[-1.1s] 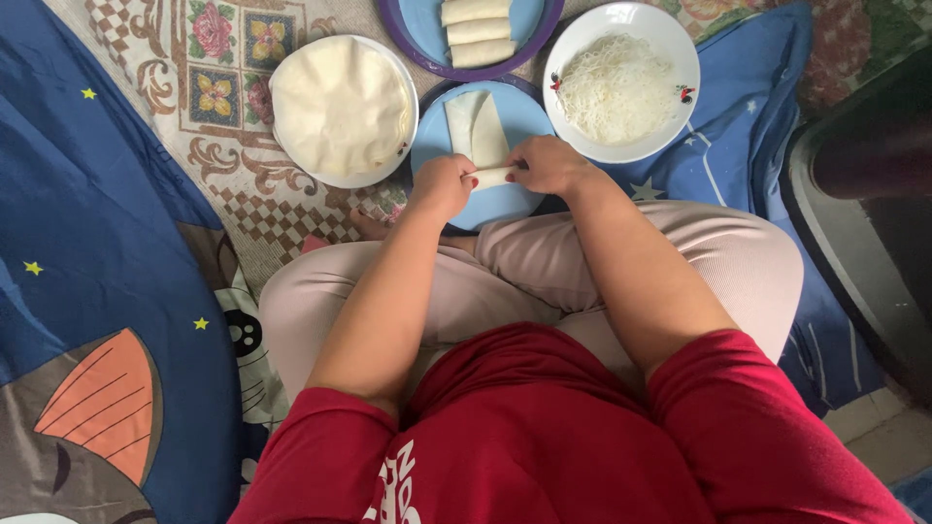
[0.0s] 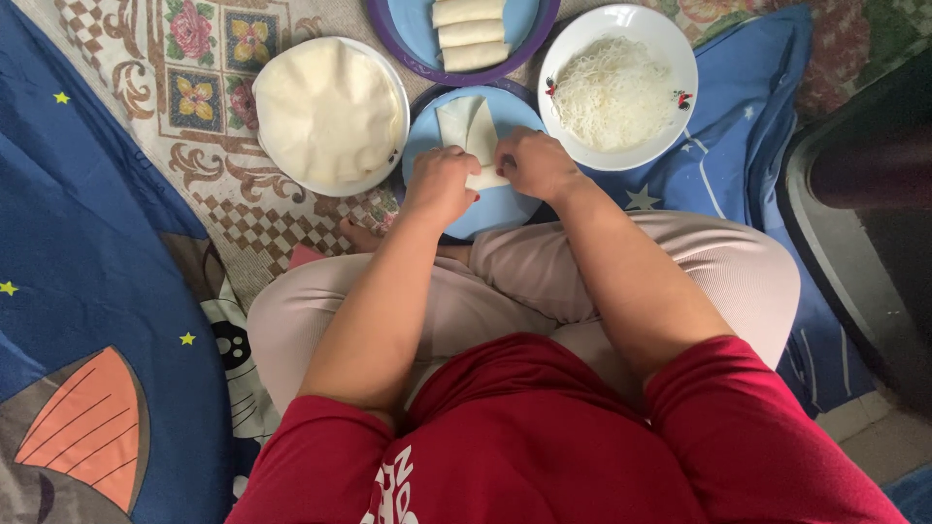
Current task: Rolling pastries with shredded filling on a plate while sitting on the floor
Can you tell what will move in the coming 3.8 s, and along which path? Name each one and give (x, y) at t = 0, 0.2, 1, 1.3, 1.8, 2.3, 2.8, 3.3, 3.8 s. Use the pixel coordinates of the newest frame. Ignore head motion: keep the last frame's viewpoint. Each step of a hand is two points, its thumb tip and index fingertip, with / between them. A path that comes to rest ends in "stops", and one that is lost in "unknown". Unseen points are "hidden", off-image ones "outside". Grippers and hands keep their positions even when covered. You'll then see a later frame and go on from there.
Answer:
left hand: (466, 191)/(475, 174) (466, 191)/(475, 176) (466, 175)/(470, 172) (462, 168)/(465, 166) (464, 175)/(468, 163) (462, 171)/(465, 175) (473, 172)/(469, 163) (464, 169)/(468, 157) (466, 158)/(467, 142)
right hand: (502, 166)/(500, 166) (497, 178)/(499, 169) (503, 167)/(504, 161) (502, 162)/(500, 154) (498, 176)/(495, 155) (497, 166)/(492, 158) (491, 178)/(491, 155) (494, 163)/(490, 153) (493, 153)/(479, 136)

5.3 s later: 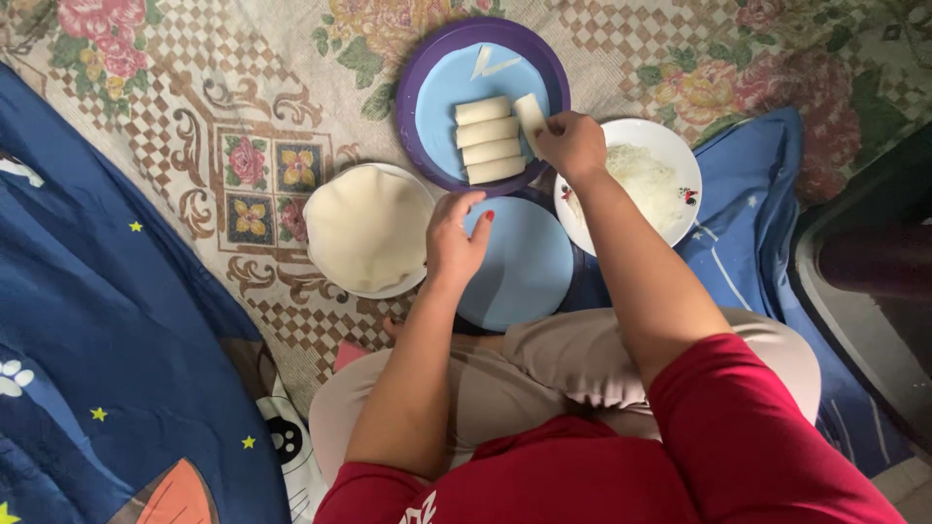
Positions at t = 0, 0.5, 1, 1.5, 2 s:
left hand: (489, 213)/(481, 195) (497, 218)/(494, 206) (498, 228)/(495, 216) (502, 249)/(493, 257) (501, 320)/(495, 316)
right hand: (540, 134)/(545, 127) (531, 132)/(535, 126) (542, 145)/(536, 139) (552, 319)/(540, 302) (548, 299)/(541, 292)

